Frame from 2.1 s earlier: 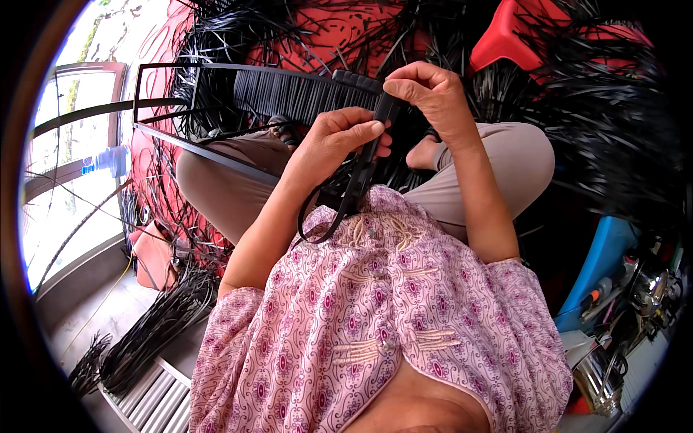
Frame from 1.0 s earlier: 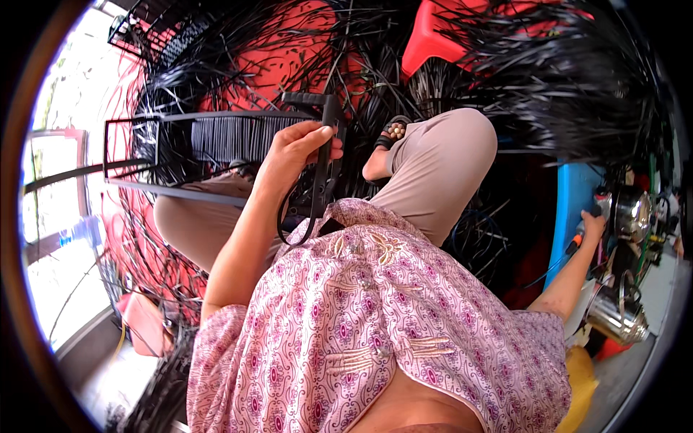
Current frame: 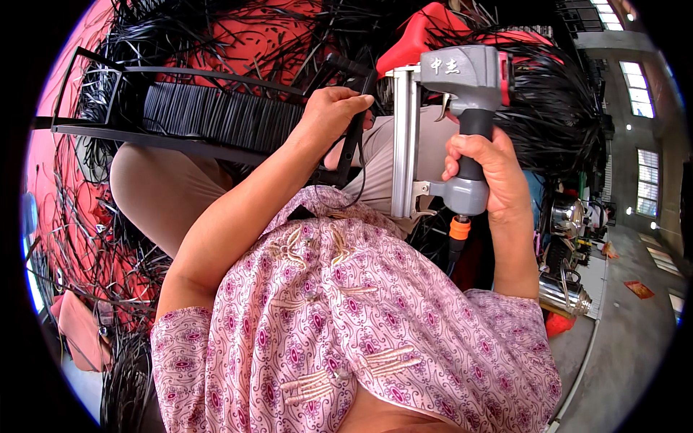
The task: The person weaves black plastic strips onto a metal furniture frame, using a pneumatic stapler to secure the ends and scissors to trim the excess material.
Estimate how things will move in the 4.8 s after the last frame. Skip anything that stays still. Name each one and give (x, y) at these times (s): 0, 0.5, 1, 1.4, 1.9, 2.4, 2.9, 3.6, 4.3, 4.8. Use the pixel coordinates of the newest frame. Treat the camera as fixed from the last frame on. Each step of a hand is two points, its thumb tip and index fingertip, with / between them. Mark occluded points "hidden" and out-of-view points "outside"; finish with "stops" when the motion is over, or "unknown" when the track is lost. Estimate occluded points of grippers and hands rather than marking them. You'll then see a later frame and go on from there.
black metal frame with woven strips: (217, 117) (211, 121) (211, 123) (210, 123) (211, 122) (213, 124) (239, 124) (228, 99) (231, 99) (223, 101)
grey pneumatic stapler: (453, 119) (422, 124) (415, 129) (408, 134) (407, 139) (415, 140) (563, 202) (535, 203) stops
pink-handled scissors: (540, 237) (540, 237) (540, 237) (540, 237) (540, 237) (540, 237) (540, 237) (540, 237) (540, 237) (571, 240)
black plastic strip: (361, 162) (368, 160) (369, 158) (371, 158) (374, 157) (374, 154) (356, 141) (330, 124) (328, 117) (332, 118)
left hand: (370, 98)/(370, 105) (373, 100)/(371, 109) (372, 100)/(373, 109) (374, 101)/(374, 110) (375, 100)/(373, 109) (375, 98)/(373, 105) (359, 90)/(360, 100) (353, 74)/(346, 90) (351, 71)/(344, 87) (358, 70)/(350, 87)
right hand: (459, 139)/(452, 123) (434, 147)/(437, 138) (428, 152)/(435, 146) (422, 151)/(431, 147) (412, 154)/(420, 146) (415, 151)/(420, 140) (540, 193)/(541, 171) (526, 194)/(532, 197) (530, 231)/(528, 234) (567, 238)/(559, 238)

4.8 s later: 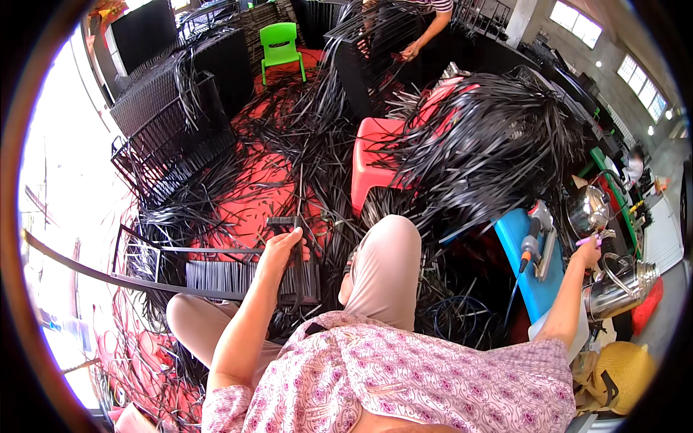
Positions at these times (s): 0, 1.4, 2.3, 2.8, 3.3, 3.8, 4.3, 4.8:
black metal frame with woven strips: (222, 275) (215, 260) stops
pink-handled scissors: (597, 237) (400, 184) (389, 194) stops
right hand: (597, 237)/(591, 243) (410, 210)/(408, 205) (397, 217)/(398, 211) stops

